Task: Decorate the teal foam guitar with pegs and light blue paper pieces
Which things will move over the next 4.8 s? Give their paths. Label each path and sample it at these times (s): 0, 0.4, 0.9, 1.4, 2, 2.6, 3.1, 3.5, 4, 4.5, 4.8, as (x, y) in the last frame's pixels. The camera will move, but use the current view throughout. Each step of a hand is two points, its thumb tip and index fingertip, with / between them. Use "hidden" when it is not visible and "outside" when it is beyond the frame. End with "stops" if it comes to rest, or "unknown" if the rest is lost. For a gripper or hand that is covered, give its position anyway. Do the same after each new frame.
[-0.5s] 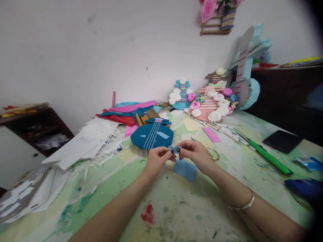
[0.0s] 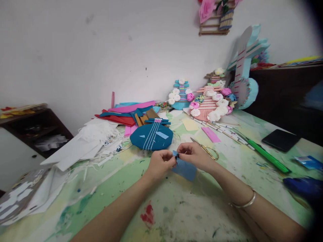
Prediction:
teal foam guitar: (151, 136) (152, 136) (167, 132) (190, 138) (194, 138) (195, 138) (191, 166) (193, 172) (197, 169) (190, 168) (191, 169)
small light blue paper cutout: (175, 154) (187, 138) (209, 124) (239, 116) (237, 115) (237, 115) (221, 119) (210, 122) (210, 122) (207, 125) (207, 123)
light blue paper strip: (162, 135) (162, 135) (177, 136) (200, 165) (199, 165) (199, 165) (210, 186) (221, 209) stops
left hand: (176, 157)/(177, 161) (159, 144)/(163, 146) (165, 150)/(163, 143) (175, 160)/(174, 148) stops
right hand: (180, 157)/(178, 157) (188, 140)/(188, 140) (210, 125)/(211, 125) (240, 117)/(240, 117) (237, 117)/(237, 118) (237, 116)/(236, 116) (221, 121)/(220, 119) (211, 124)/(209, 125) (212, 125)/(210, 126) (210, 126)/(209, 126) (212, 123)/(210, 125)

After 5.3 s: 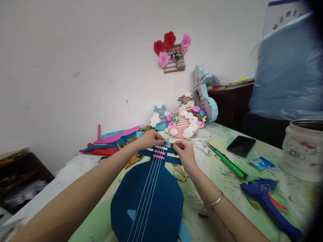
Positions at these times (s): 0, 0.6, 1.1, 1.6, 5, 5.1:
teal foam guitar: (148, 194) (148, 195) (146, 196) (137, 209) (93, 236) (93, 236)
blue hot glue gun: (263, 194) (263, 194) (263, 194) (263, 194) hidden outside
small light blue paper cutout: (167, 141) (166, 141) (164, 141) (143, 153) (166, 172) (166, 172)
left hand: (166, 142)/(165, 144) (165, 144)/(162, 146) (163, 144)/(160, 147) (145, 156)/(138, 160) (159, 193)/(161, 186) (159, 193)/(161, 187)

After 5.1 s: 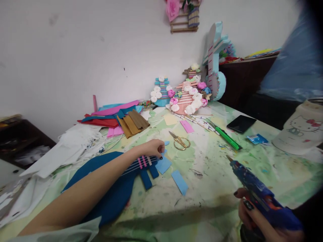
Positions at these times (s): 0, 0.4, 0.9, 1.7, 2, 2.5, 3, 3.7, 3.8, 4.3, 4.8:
blue hot glue gun: (259, 192) (238, 209) (220, 238) (176, 234) outside outside outside (174, 226) (173, 227) (170, 233) (168, 227)
small light blue paper cutout: hidden (162, 146) (157, 167) (148, 196) (147, 209) (150, 216) (155, 196) (159, 198) stops
left hand: (160, 158)/(163, 153) (164, 147)/(163, 148) (160, 168)/(161, 167) (148, 192)/(150, 192) (142, 217)/(147, 220) (145, 227)/(150, 235) (153, 207)/(159, 203) (156, 210)/(160, 210) (161, 219)/(160, 228) (179, 237)/outside (172, 231)/outside
right hand: (242, 206)/(240, 197) (229, 212)/(222, 205) (217, 219)/(202, 216) (195, 223)/(183, 223) outside outside outside/(194, 236) (183, 227)/(183, 217) (182, 229)/(183, 218) (183, 239)/(182, 229) (181, 237)/(180, 228)

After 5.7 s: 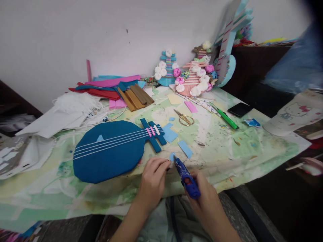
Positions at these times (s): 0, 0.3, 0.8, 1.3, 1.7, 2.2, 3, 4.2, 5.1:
blue hot glue gun: (186, 176) (191, 175) (188, 172) (186, 173) (186, 174) (188, 172) (190, 173) (250, 140) (254, 144)
left hand: (167, 170)/(174, 165) (172, 170)/(175, 163) (172, 169)/(174, 162) (172, 171)/(175, 162) (171, 171)/(175, 164) (171, 171)/(175, 164) (170, 171)/(174, 163) (171, 171)/(175, 167) (117, 130)/(107, 124)
right hand: (189, 190)/(187, 183) (192, 188)/(190, 180) (190, 182)/(189, 179) (190, 183)/(188, 178) (189, 184)/(187, 179) (190, 182)/(189, 178) (191, 184)/(190, 179) (241, 144)/(253, 141) (175, 165)/(171, 162)

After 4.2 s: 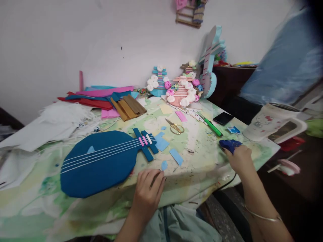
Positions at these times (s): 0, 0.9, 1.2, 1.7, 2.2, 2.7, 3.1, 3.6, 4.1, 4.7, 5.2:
teal foam guitar: (104, 161) (109, 160) (107, 157) (107, 168) (113, 175) (113, 179) (113, 179) (113, 179) (112, 179) (114, 179) (116, 178)
small light blue paper cutout: (164, 165) (166, 165) (168, 169) (170, 139) (160, 131) (155, 132) (155, 131) (154, 131) (154, 131) (156, 132) (158, 132)
left hand: (162, 179)/(166, 174) (109, 140)/(98, 135) (114, 140)/(104, 134) (102, 139)/(106, 140) (88, 163)/(87, 157) (87, 170)/(85, 165) (86, 170)/(84, 164) (85, 172)/(83, 165) (85, 173)/(83, 167) (86, 173)/(82, 168) (89, 170)/(88, 166)
right hand: (224, 149)/(234, 146) (166, 173)/(162, 170) (171, 175)/(165, 177) (169, 138)/(169, 140) (162, 131)/(163, 133) (158, 130)/(160, 134) (157, 130)/(160, 134) (155, 131)/(158, 134) (155, 131)/(159, 132) (154, 132)/(153, 133) (158, 133)/(158, 134)

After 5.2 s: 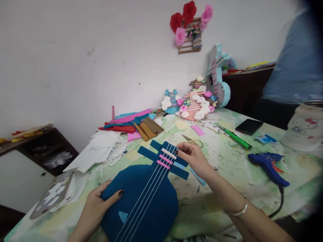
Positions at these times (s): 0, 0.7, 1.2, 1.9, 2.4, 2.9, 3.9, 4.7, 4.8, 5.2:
teal foam guitar: (143, 198) (164, 211) (169, 224) (161, 215) (161, 215) (161, 215) (163, 230) (163, 234) stops
blue hot glue gun: (267, 165) (267, 165) (267, 163) (273, 178) (234, 201) (235, 205) (223, 193) stops
small light blue paper cutout: (175, 151) (217, 199) stops
left hand: (123, 189)/(121, 185) (150, 198)/(150, 195) (148, 206)/(145, 200) (190, 171)/(194, 170) (224, 231)/(239, 216) (218, 222)/(243, 214) (192, 171)/(196, 169) (193, 174)/(197, 175) stops
right hand: (175, 152)/(176, 153) (221, 160)/(219, 159) (265, 169)/(278, 168) (273, 197)/(274, 183) (239, 217)/(231, 200) (246, 227)/(238, 210) (234, 204)/(226, 191) (231, 203)/(223, 188) stops

